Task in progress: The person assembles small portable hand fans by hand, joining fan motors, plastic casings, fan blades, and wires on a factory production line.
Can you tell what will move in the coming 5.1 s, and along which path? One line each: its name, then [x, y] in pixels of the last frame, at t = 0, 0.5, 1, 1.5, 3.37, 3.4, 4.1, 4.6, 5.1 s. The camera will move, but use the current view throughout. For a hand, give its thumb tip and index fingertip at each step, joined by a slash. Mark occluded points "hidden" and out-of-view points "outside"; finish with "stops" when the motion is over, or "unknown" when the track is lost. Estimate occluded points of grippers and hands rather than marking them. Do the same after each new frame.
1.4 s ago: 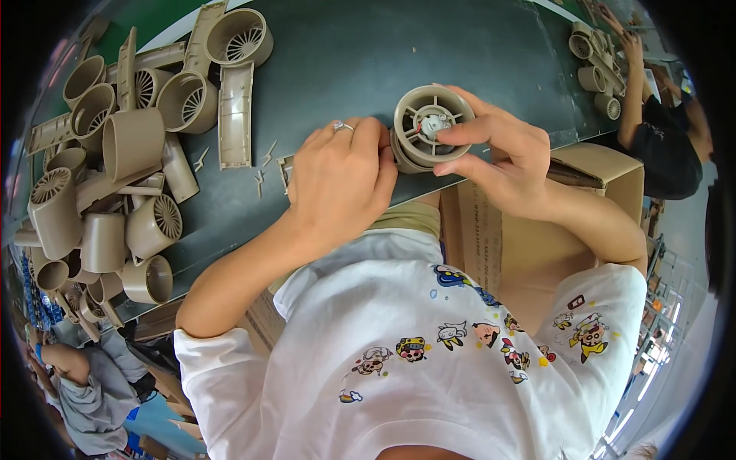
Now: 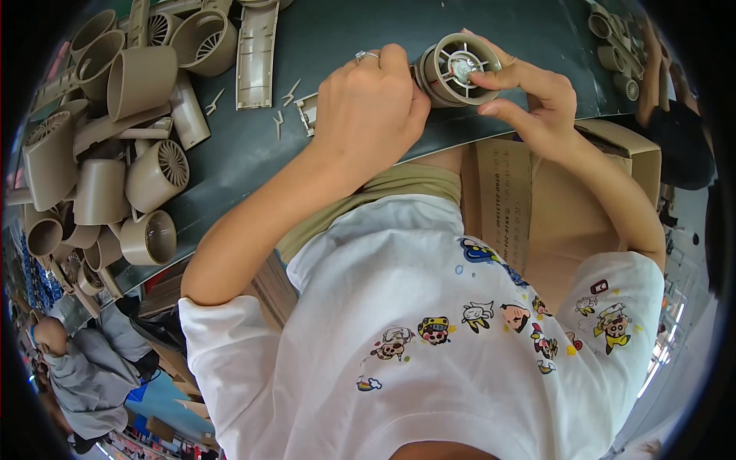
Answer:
tan fan casing with handle: [421, 76] [420, 77] [398, 88] [408, 91] outside outside outside outside [101, 18]
round fan motor housing with wires: [462, 68] [461, 70] [439, 81] [442, 83] outside outside outside outside hidden
left hand: [408, 91]/[391, 83] [402, 83]/[382, 76] [390, 101]/[377, 93] [395, 98]/[389, 99] outside unknown
right hand: [480, 104]/[472, 77] [475, 104]/[470, 81] [463, 110]/[461, 93] [460, 117]/[473, 94] [468, 104]/[455, 56] [465, 112]/[450, 70] [462, 162]/[462, 135] [449, 157]/[444, 128] [482, 172]/[479, 151]

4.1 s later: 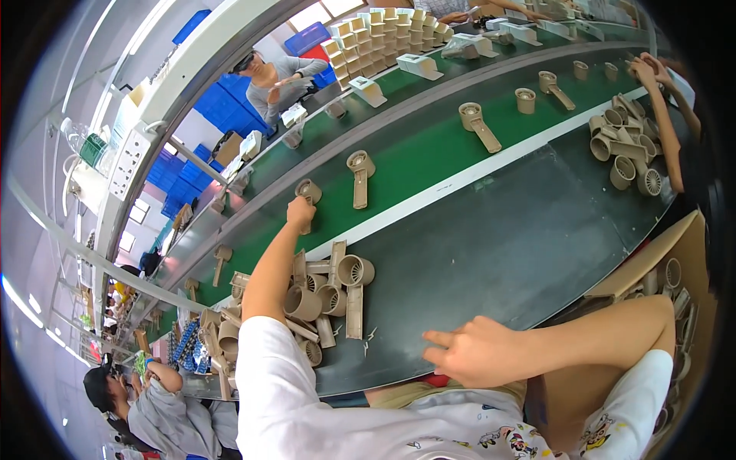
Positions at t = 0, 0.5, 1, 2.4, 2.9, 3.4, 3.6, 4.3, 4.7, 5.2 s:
tan fan casing with handle: [307, 198] [294, 211] [228, 261] stops
round fan motor housing with wires: [307, 189] [293, 197] [229, 255] stops
tan fan casing with handle: [355, 282] [355, 282] [355, 282] [350, 324] [369, 410] [361, 418] [370, 420] [396, 435] [407, 448] [396, 420]
left hand: [313, 207]/[305, 207] [295, 204]/[289, 200] [323, 257]/[325, 235] [331, 308]/[376, 274] [337, 409]/[387, 374] [337, 426]/[371, 388] [347, 425]/[381, 387] [372, 440]/[419, 406] [382, 453]/[433, 422] [396, 445]/[388, 395]
right hand: [445, 373]/[445, 357] [438, 371]/[439, 354] [455, 377]/[452, 365] [459, 382]/[442, 363] [420, 335]/[392, 302] [369, 315]/[354, 289] [385, 340]/[366, 311] [365, 367]/[343, 333] [354, 411]/[329, 387] [362, 287]/[354, 284]

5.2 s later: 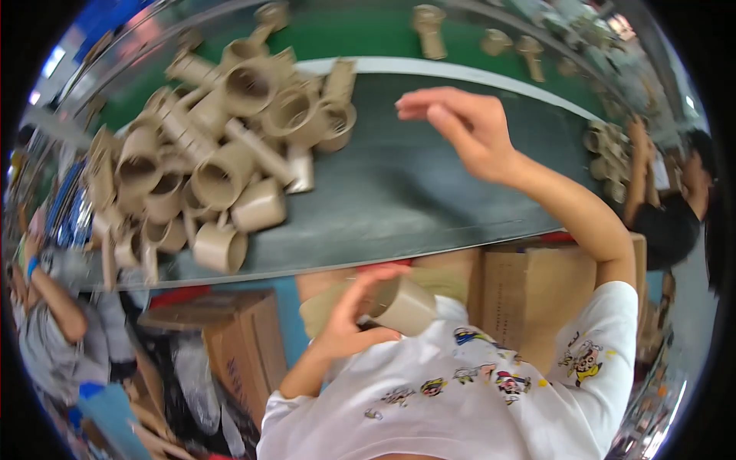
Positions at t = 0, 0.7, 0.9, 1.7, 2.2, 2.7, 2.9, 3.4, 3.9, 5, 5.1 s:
tan fan casing with handle: [400, 307] [422, 180] [420, 187] [396, 189] [401, 205] [415, 198] stops
round fan motor housing with wires: [496, 43] [496, 43] [473, 41] [465, 192] [462, 186] [467, 196] [478, 209] [463, 242] [459, 247] [454, 210] [447, 214]
left hand: [404, 343]/[393, 269] [404, 201]/[425, 153] [405, 211]/[424, 159] [372, 204]/[381, 173] [376, 217]/[385, 187] [412, 223]/[408, 189] [449, 215]/[467, 194] [433, 241]/[428, 243] [408, 240]/[403, 262] [390, 223]/[392, 201] [398, 226]/[399, 203]
right hand: [431, 109]/[406, 103] [453, 37]/[489, 22] [459, 38]/[477, 30] [463, 206]/[467, 149] [454, 190]/[496, 171] [461, 201]/[488, 160] [482, 214]/[507, 164] [465, 255]/[491, 208] [452, 270]/[474, 239] [462, 220]/[463, 199] [456, 222]/[455, 201]

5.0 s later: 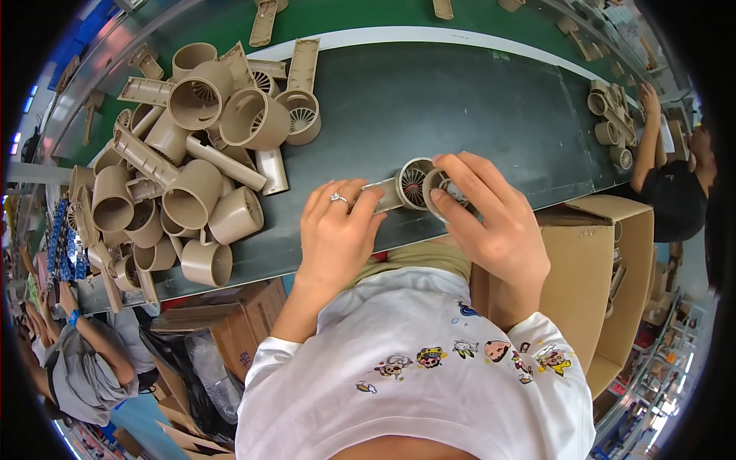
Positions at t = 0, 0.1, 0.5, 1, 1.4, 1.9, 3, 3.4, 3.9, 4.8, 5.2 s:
tan fan casing with handle: [403, 189] [402, 189] [406, 197] [394, 196] [397, 197] [397, 198] [386, 200] [382, 204] [419, 122] outside outside
round fan motor housing with wires: [446, 193] [436, 198] [429, 190] [423, 175] [429, 187] [428, 194] [409, 191] [401, 190] [430, 105] outside outside
left hand: [376, 214]/[374, 194] [385, 216]/[383, 194] [400, 214]/[397, 204] [385, 204]/[382, 202] [388, 200]/[383, 200] [379, 205]/[375, 201] [372, 211]/[366, 207] [356, 228]/[352, 224] [377, 140]/[368, 143] outside outside
right hand: [452, 212]/[451, 191] [445, 215]/[442, 194] [447, 217]/[431, 199] [412, 210]/[428, 194] [428, 215]/[439, 193] [435, 225]/[440, 202] [433, 227]/[437, 206] [423, 222]/[428, 209] [434, 166]/[448, 125] [432, 179]/[427, 163] [431, 178]/[428, 165]

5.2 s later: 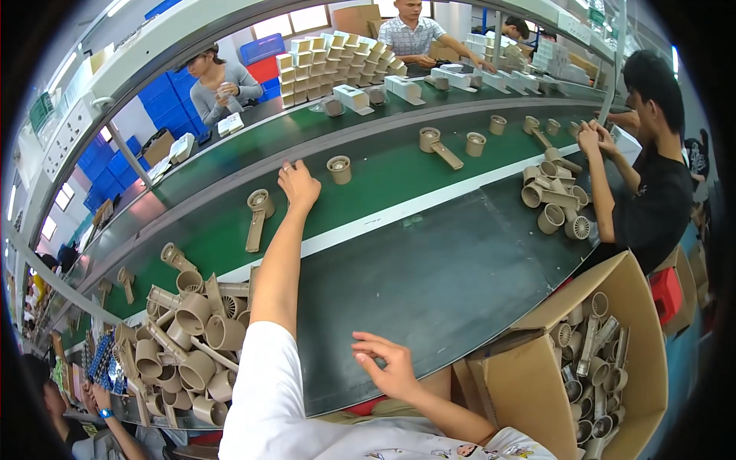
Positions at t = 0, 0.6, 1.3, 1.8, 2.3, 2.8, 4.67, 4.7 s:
tan fan casing with handle: [289, 175] [269, 205] stops
round fan motor housing with wires: [287, 179] [270, 192] stops
tan fan casing with handle: [224, 332] [224, 332] [224, 332] [266, 363] [323, 396] [328, 363] [350, 355] [350, 355]
round fan motor housing with wires: [339, 169] [362, 199] [365, 341] [372, 344] [383, 342] [388, 342] [319, 400] [314, 396]
left hand: [308, 180]/[298, 162] [370, 203]/[355, 199] [260, 335]/[239, 310] [201, 325]/[193, 313] [341, 390]/[324, 375] [347, 367]/[343, 351] [300, 399]/[310, 414] [304, 400]/[314, 415]
right hand: [357, 355]/[354, 346] [374, 339]/[396, 308] [365, 353]/[380, 294] [345, 346]/[367, 307] [373, 353]/[369, 316] [377, 347]/[397, 309] [338, 427]/[337, 385] [341, 426]/[341, 385]

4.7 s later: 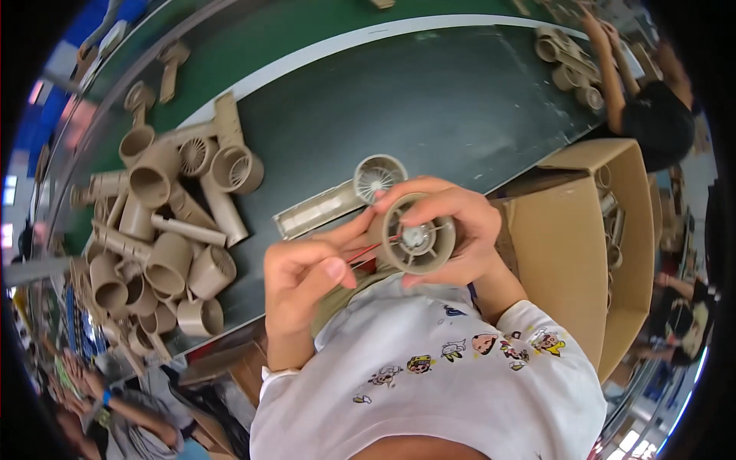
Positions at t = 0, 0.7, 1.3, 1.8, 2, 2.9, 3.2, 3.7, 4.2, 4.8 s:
tan fan casing with handle: [370, 186] [370, 186] [370, 186] [363, 192] [363, 193] [349, 210] [344, 195] stops
round fan motor housing with wires: [416, 233] [398, 235] [415, 240] [421, 185] [405, 188] [364, 189] [364, 178] stops
left hand: [336, 262]/[351, 282] [317, 262]/[335, 285] [336, 265]/[345, 291] [338, 224]/[320, 196] [340, 225]/[329, 198] [340, 218]/[338, 216] [337, 211]/[332, 213] [336, 211]/[330, 212] [336, 214]/[330, 216] [332, 214]/[324, 216]
right hand: [399, 288]/[400, 220] [387, 286]/[376, 240] [397, 276]/[396, 239] [417, 201]/[414, 185] [403, 202]/[400, 189] [385, 228]/[382, 199] [374, 220]/[373, 194] [393, 203]/[381, 185] [398, 199]/[382, 184] [409, 199]/[385, 183]

